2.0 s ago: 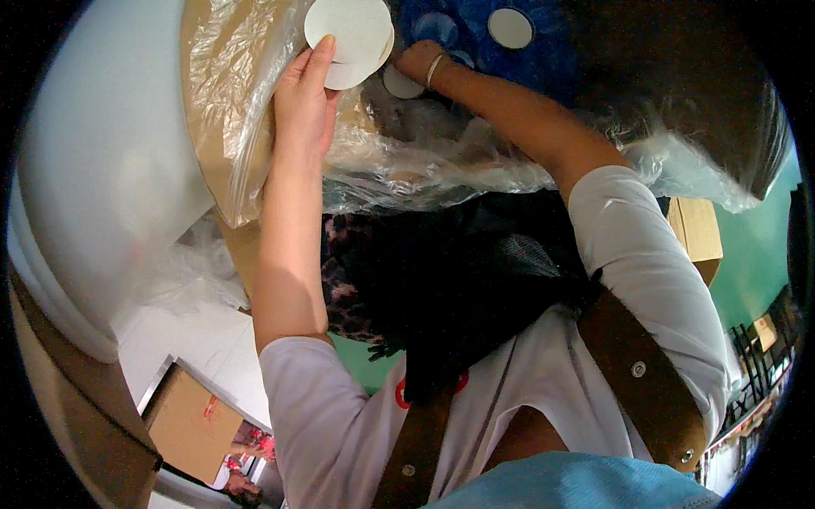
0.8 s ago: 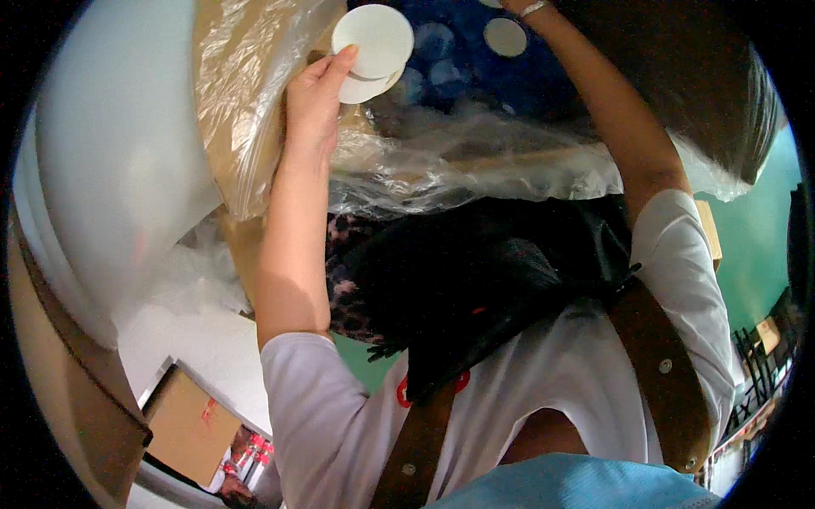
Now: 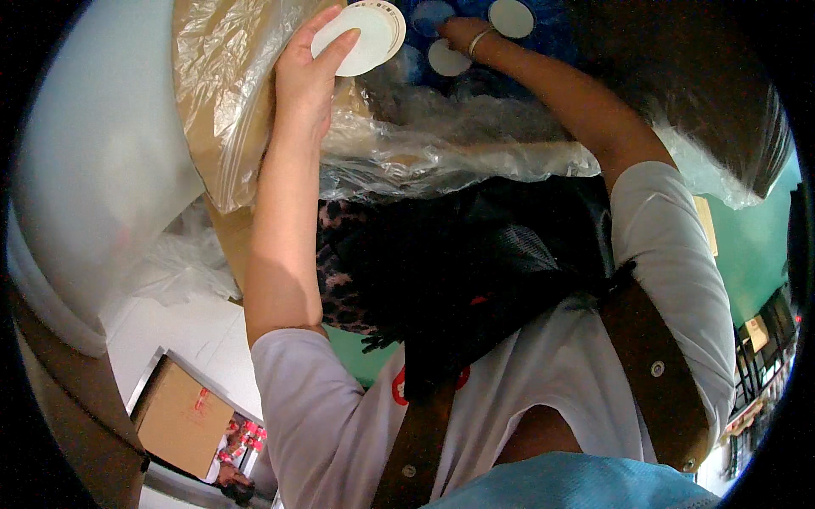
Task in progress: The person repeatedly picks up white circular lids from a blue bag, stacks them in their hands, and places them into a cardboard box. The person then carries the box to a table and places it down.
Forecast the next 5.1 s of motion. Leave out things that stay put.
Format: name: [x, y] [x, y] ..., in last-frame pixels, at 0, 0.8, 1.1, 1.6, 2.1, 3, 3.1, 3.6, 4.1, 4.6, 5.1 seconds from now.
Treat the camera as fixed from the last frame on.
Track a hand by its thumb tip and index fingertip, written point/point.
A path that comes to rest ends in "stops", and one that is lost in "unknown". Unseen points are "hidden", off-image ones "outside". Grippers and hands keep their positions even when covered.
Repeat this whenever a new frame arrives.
stack of round printed paper lid inserts: [359, 38] [366, 33] [368, 36] [375, 35] [366, 38] [366, 39] [366, 38] [375, 42] [406, 20] [334, 48] [413, 24]
white round paper lid insert: [448, 57] outside outside [530, 13] stops
white round paper lid insert: hidden hidden hidden [450, 25] [447, 55] [439, 14] [435, 16] hidden hidden hidden hidden
left hand: [358, 30]/[339, 9] [343, 22]/[346, 12] [345, 21]/[356, 28] [353, 30]/[345, 21] [355, 28]/[343, 10] [354, 29]/[346, 16] [354, 29]/[348, 18] [362, 34]/[353, 27] [398, 25]/[392, 10] [336, 42]/[329, 33] [407, 26]/[391, 16]
right hand: [451, 38]/[446, 27] outside outside [455, 15]/[461, 12] [455, 42]/[453, 30] [447, 7]/[447, 3] [445, 5]/[446, 0] [423, 11]/outside outside outside outside

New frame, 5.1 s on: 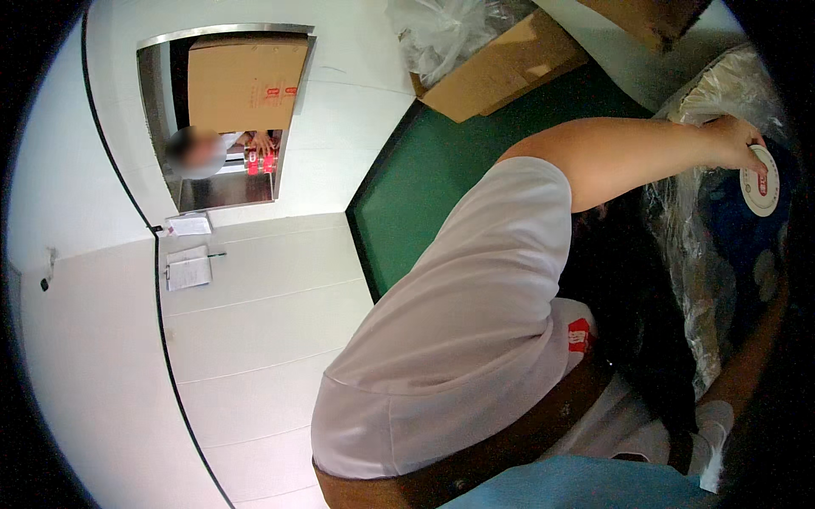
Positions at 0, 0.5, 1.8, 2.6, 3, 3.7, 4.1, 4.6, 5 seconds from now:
stack of round printed paper lid inserts: [760, 181] [763, 195] [743, 167] [744, 156] [736, 126] [754, 139] [757, 196] [748, 187] [751, 189]
stack of clear lids with white inserts: [765, 271] [765, 271] [755, 254] [781, 300] [628, 490] [583, 473] hidden hidden hidden
left hand: [760, 177]/[758, 157] [769, 195]/[767, 184] [749, 156]/[751, 143] [748, 138]/[750, 134] [751, 125]/[741, 118] [766, 141]/[760, 130] [772, 187]/[766, 185] [761, 176]/[759, 172] [760, 174]/[756, 176]

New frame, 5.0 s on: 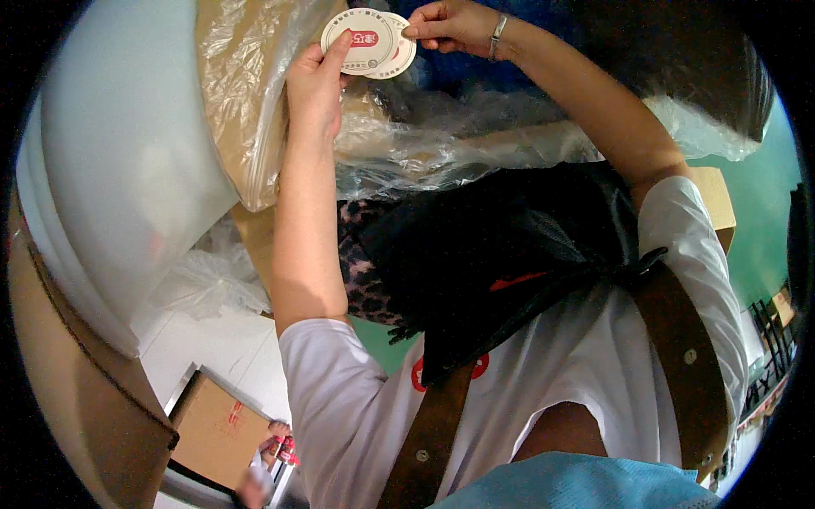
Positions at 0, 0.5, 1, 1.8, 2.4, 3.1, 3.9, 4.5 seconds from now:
stack of round printed paper lid inserts: [368, 45] [368, 54] [383, 67] stops
white round paper lid insert: hidden [396, 3] [384, 30] [393, 27] [379, 34] [382, 35] [378, 31] [376, 27]
left hand: [346, 35]/[355, 37] [354, 45]/[351, 31] [366, 39]/[374, 47] [356, 31]/[367, 41] [344, 29]/[356, 32] [342, 32]/[358, 38] [357, 35]/[366, 43] [358, 33]/[369, 37]
right hand: [407, 29]/[414, 39] outside [413, 15]/[409, 10] [412, 19]/[407, 30] [394, 24]/[383, 23] [389, 33]/[391, 11] [411, 20]/[406, 22] [401, 29]/[406, 35]

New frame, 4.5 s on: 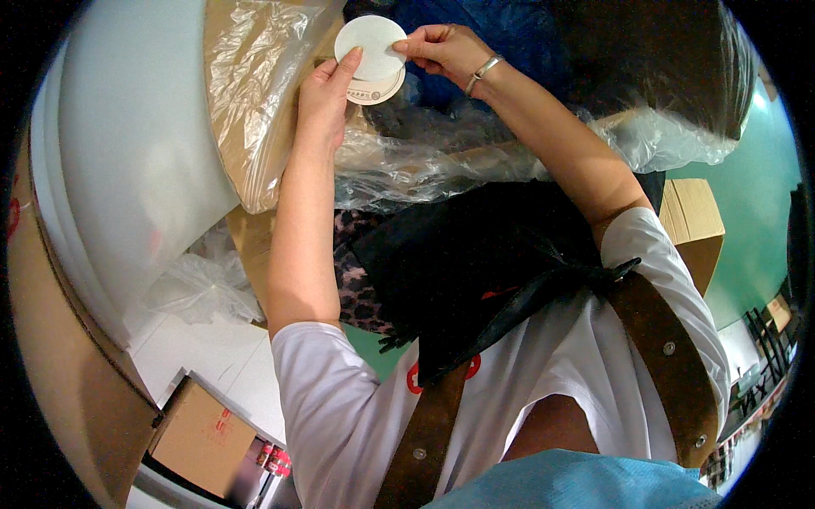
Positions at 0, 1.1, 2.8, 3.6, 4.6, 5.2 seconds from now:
stack of round printed paper lid inserts: [372, 84] [363, 80] [355, 83] [336, 82] [349, 78] [348, 76]
white round paper lid insert: [371, 47] [381, 38] hidden [489, 21] stops
white round paper lid insert: hidden [344, 54] [347, 49] [375, 51] [389, 81] [453, 4]
left hand: [355, 52]/[364, 56] [342, 51]/[349, 50] [335, 54]/[340, 55] [319, 55]/[335, 58] [324, 63]/[338, 69] [337, 64]/[337, 57]
right hand: [394, 49]/[399, 55] [401, 33]/[410, 45] [443, 1]/[446, 6] [389, 34]/[395, 28] [375, 65]/[375, 53] outside

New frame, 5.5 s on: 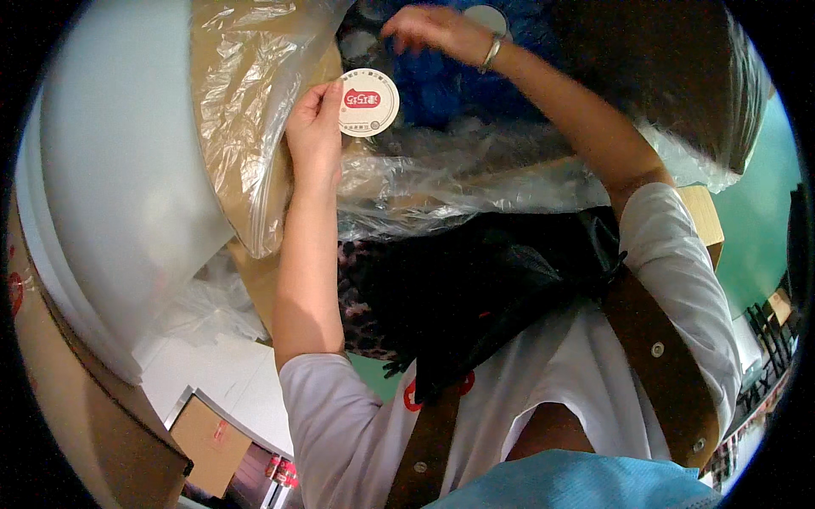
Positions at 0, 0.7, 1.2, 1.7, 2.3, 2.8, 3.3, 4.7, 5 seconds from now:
small open cardboard box: [703, 220] [703, 220] [703, 220] [703, 220] [703, 220] [703, 220] [703, 220] [661, 270] [658, 280]
stack of round printed paper lid inserts: [364, 102] [414, 28] [403, 27] [419, 26] [361, 62] [369, 84] [373, 79] hidden hidden
white round paper lid insert: [492, 39] [492, 39] [492, 39] [492, 39] [492, 39] [492, 39] [499, 20] hidden hidden
white round paper lid insert: [485, 20] [485, 20] [485, 20] [485, 20] [485, 20] [487, 26] [478, 2] hidden hidden
left hand: [337, 86]/[344, 88] [345, 90]/[349, 85] [348, 90]/[356, 85] [351, 89]/[359, 85] [347, 86]/[336, 73] [355, 82]/[352, 65] [353, 69]/[354, 59] [438, 259]/[453, 250] [348, 258]/[350, 243]
right hand: [404, 34]/[400, 31] [408, 15]/[406, 10] [414, 25]/[412, 20] [437, 44]/[432, 36] [394, 90]/[384, 85] [493, 29]/[503, 8] [490, 11]/outside [611, 294]/[618, 284] [614, 311]/[620, 303]

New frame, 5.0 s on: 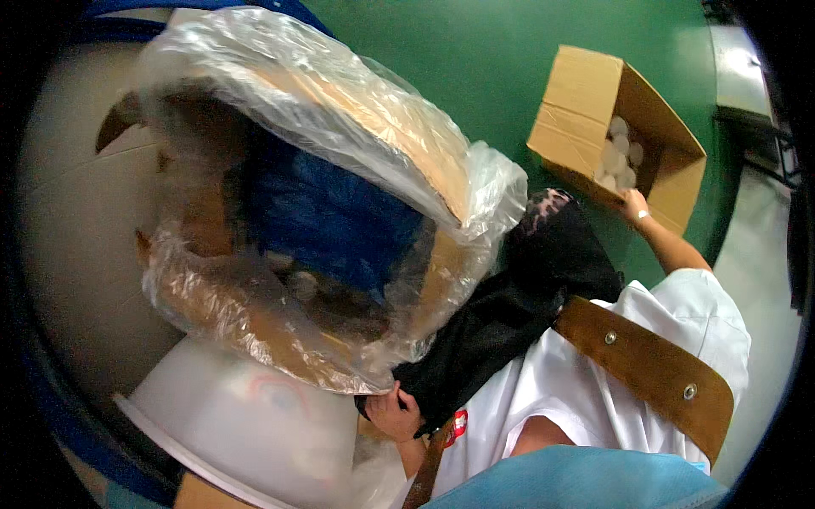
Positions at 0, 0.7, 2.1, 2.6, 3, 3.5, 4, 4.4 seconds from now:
small open cardboard box: [619, 143] [610, 150] [728, 335] [743, 353] [743, 341] [762, 324] hidden hidden
left hand: [402, 394]/[396, 387] [421, 411]/[421, 406] unknown
right hand: [619, 204]/[616, 193] [599, 202]/[590, 194] [714, 297]/[707, 292] [733, 319]/[727, 315] [739, 289]/[730, 284] [734, 334]/[729, 328] [766, 346]/[762, 339] [778, 323]/[774, 316]

